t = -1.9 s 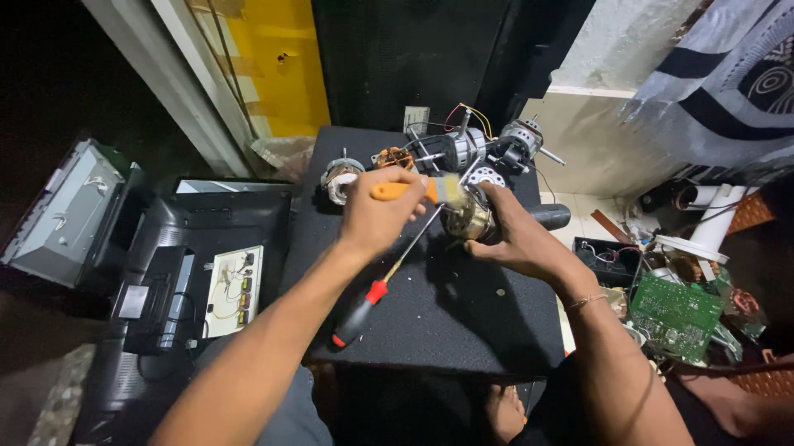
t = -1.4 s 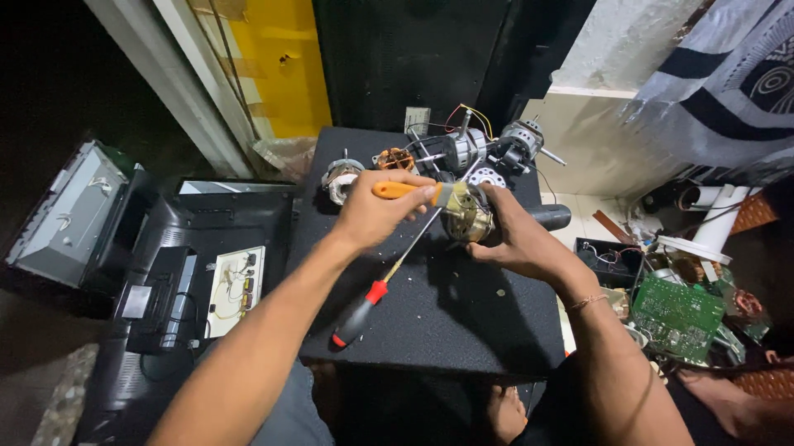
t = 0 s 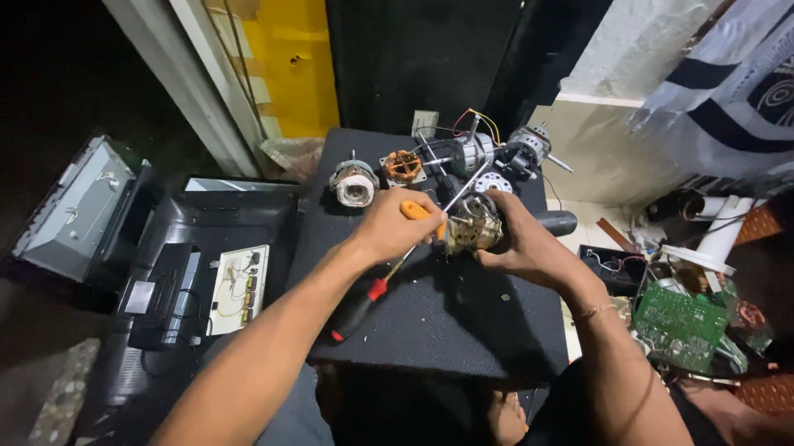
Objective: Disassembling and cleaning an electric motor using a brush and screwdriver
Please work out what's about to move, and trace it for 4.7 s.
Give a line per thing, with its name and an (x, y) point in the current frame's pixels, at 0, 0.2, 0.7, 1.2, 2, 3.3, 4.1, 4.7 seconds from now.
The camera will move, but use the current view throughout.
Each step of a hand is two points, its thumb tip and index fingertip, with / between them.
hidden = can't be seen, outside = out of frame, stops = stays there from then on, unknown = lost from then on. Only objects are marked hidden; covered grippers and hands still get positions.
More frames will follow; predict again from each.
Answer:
orange-handled paintbrush: (429, 221) (436, 212) (430, 205) (454, 248) (457, 232) (456, 223) (408, 185) (409, 187)
round metal fan motor with shaft: (474, 223) (479, 219) (477, 225) (483, 225) (482, 226) (481, 215) (502, 209) (536, 223)
left hand: (440, 220)/(445, 224) (443, 200)/(446, 208) (438, 198)/(443, 197) (456, 252)/(454, 255) (470, 232)/(470, 235) (470, 221)/(476, 222) (426, 184)/(431, 178) (424, 184)/(431, 182)
right hand: (481, 256)/(486, 195) (480, 259)/(487, 195) (477, 258)/(485, 190) (476, 258)/(485, 189) (475, 258)/(485, 192) (470, 254)/(487, 189) (495, 235)/(493, 186) (572, 184)/(505, 181)

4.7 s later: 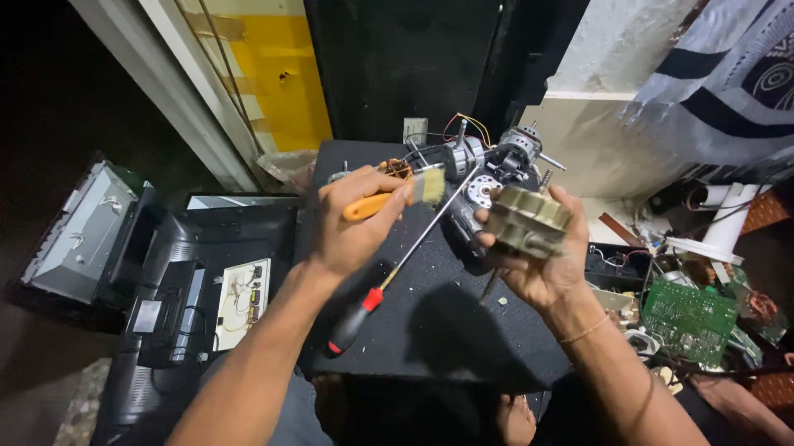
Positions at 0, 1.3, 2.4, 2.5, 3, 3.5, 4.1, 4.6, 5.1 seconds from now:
orange-handled paintbrush: (395, 197) (509, 287) (499, 277) (497, 263) (512, 289) (482, 254) (478, 254) (485, 282) (448, 238)
round metal fan motor with shaft: (526, 224) (512, 208) (524, 214) (531, 213) (527, 211) (529, 217) (539, 217) (534, 219) (532, 218)
left hand: (410, 193)/(416, 190) (521, 293)/(528, 288) (518, 286)/(522, 278) (514, 268)/(524, 259) (524, 288)/(525, 283) (496, 259)/(498, 256) (487, 254)/(504, 251) (494, 286)/(502, 284) (461, 232)/(483, 228)
right hand: (559, 183)/(493, 184) (553, 190)/(521, 195) (577, 198)/(514, 195) (582, 195)/(515, 192) (576, 195)/(502, 195) (575, 198)/(502, 187) (568, 205)/(502, 194) (562, 205)/(492, 198) (565, 195)/(495, 203)

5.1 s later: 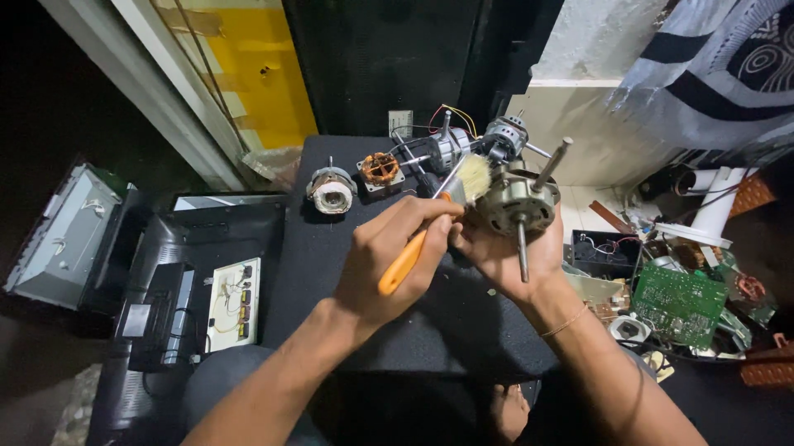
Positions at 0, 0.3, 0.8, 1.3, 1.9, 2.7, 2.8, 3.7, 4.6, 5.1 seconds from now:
orange-handled paintbrush: (432, 225) (449, 234) (453, 238) (418, 229) (450, 235) (446, 232) (434, 217) (478, 278) (476, 267) (475, 263)
round metal fan motor with shaft: (521, 203) (527, 205) (520, 206) (520, 205) (508, 207) (502, 208) (499, 206) (492, 205) (487, 200) (484, 198)
left hand: (444, 219)/(467, 215) (457, 236)/(470, 234) (469, 246)/(479, 242) (436, 220)/(438, 238) (465, 246)/(478, 203) (468, 248)/(481, 211) (452, 224)/(461, 190) (497, 281)/(502, 256) (486, 267)/(489, 252) (486, 270)/(491, 251)
right hand: (554, 179)/(483, 189) (552, 187)/(496, 188) (538, 188)/(479, 187) (550, 184)/(496, 192) (544, 188)/(483, 192) (535, 177)/(489, 185) (536, 178)/(483, 188) (532, 184)/(502, 188) (528, 174)/(490, 181) (535, 176)/(493, 185)

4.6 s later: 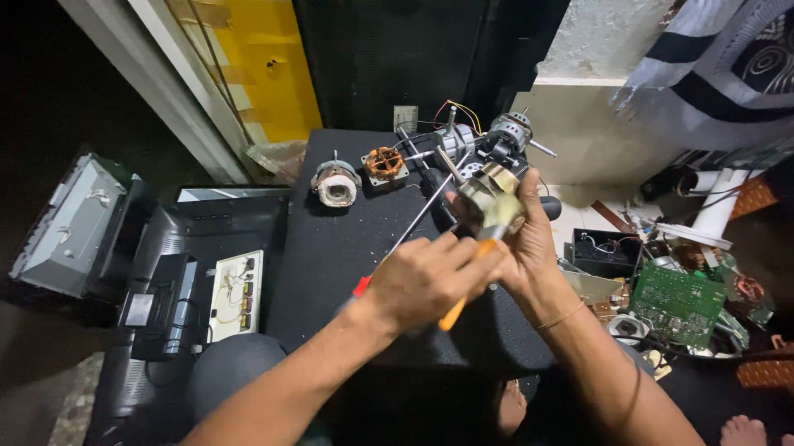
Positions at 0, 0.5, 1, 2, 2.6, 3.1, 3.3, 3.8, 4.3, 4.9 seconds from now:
orange-handled paintbrush: (480, 264) (480, 260) (484, 262) (482, 266) (479, 264) (472, 263) (454, 247) (460, 253) (447, 238) (457, 247)
round metal fan motor with shaft: (491, 199) (488, 197) (494, 193) (495, 196) (499, 195) (508, 197) (515, 196) (515, 198) (516, 200) (508, 200)
left hand: (490, 264)/(494, 250) (491, 267)/(496, 249) (492, 272)/(500, 258) (493, 273)/(503, 263) (487, 268)/(495, 259) (489, 260)/(490, 251) (467, 242)/(470, 243) (474, 242)/(484, 262) (463, 226)/(480, 233) (477, 238)/(481, 255)
right hand: (533, 173)/(495, 180) (540, 175)/(497, 185) (542, 169)/(497, 172) (550, 172)/(491, 183) (554, 173)/(488, 181) (555, 181)/(491, 180) (563, 175)/(506, 173) (555, 183)/(490, 182) (558, 178)/(489, 179) (549, 175)/(482, 180)

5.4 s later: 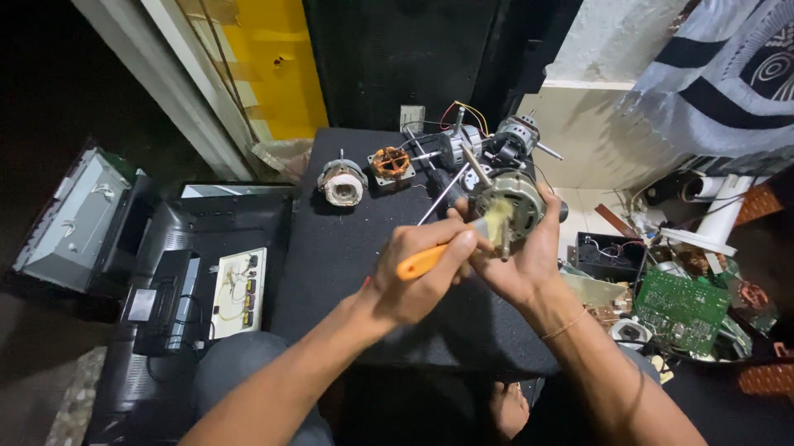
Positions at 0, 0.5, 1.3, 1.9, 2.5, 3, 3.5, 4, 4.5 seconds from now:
orange-handled paintbrush: (455, 245) (456, 252) (444, 231) (435, 237) (425, 230) (427, 219) (476, 252) (480, 260) (465, 250)
round metal fan motor with shaft: (510, 206) (509, 206) (498, 214) (495, 212) (501, 210) (504, 206) (515, 197) (515, 198) (520, 202)
left hand: (475, 235)/(484, 256) (476, 243)/(475, 268) (446, 238)/(470, 213) (438, 239)/(447, 228) (435, 227)/(450, 207) (435, 209)/(446, 188) (488, 246)/(489, 222) (493, 255)/(495, 234) (478, 245)/(481, 229)
right hand: (551, 184)/(482, 187) (544, 181)/(480, 188) (532, 189)/(475, 199) (533, 185)/(477, 197) (544, 182)/(484, 192) (549, 181)/(487, 183) (554, 180)/(502, 174) (558, 188)/(484, 180) (564, 189)/(503, 176)

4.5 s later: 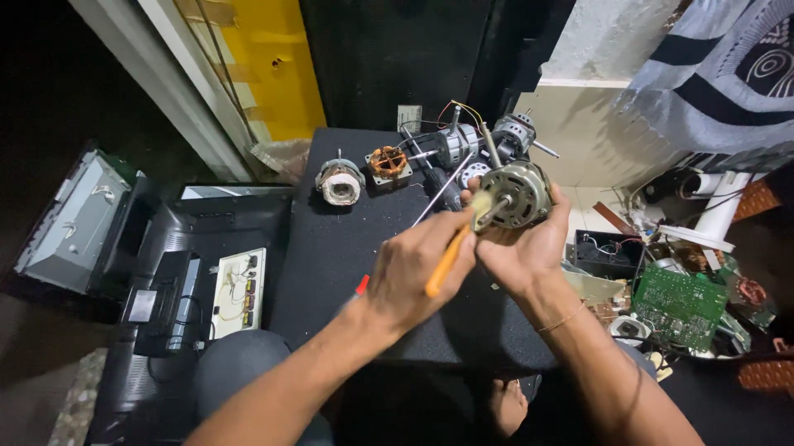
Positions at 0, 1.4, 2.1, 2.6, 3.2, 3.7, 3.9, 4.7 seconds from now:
orange-handled paintbrush: (459, 243) (482, 259) (465, 246) (441, 227) (455, 240) (460, 239) (434, 230) (441, 239)
round metal fan motor with shaft: (515, 195) (511, 197) (520, 201) (526, 197) (540, 198) (524, 205) (521, 204) (513, 197)
left hand: (471, 237)/(474, 221) (489, 258)/(502, 234) (477, 243)/(485, 218) (449, 220)/(458, 199) (472, 227)/(482, 204) (472, 240)/(485, 214) (442, 217)/(464, 211) (456, 225)/(469, 212)
right hand: (558, 181)/(498, 170) (551, 179)/(487, 174) (556, 182)/(500, 175) (562, 182)/(501, 179) (548, 182)/(501, 179) (548, 189)/(480, 177) (547, 193)/(482, 188) (550, 169)/(490, 171)

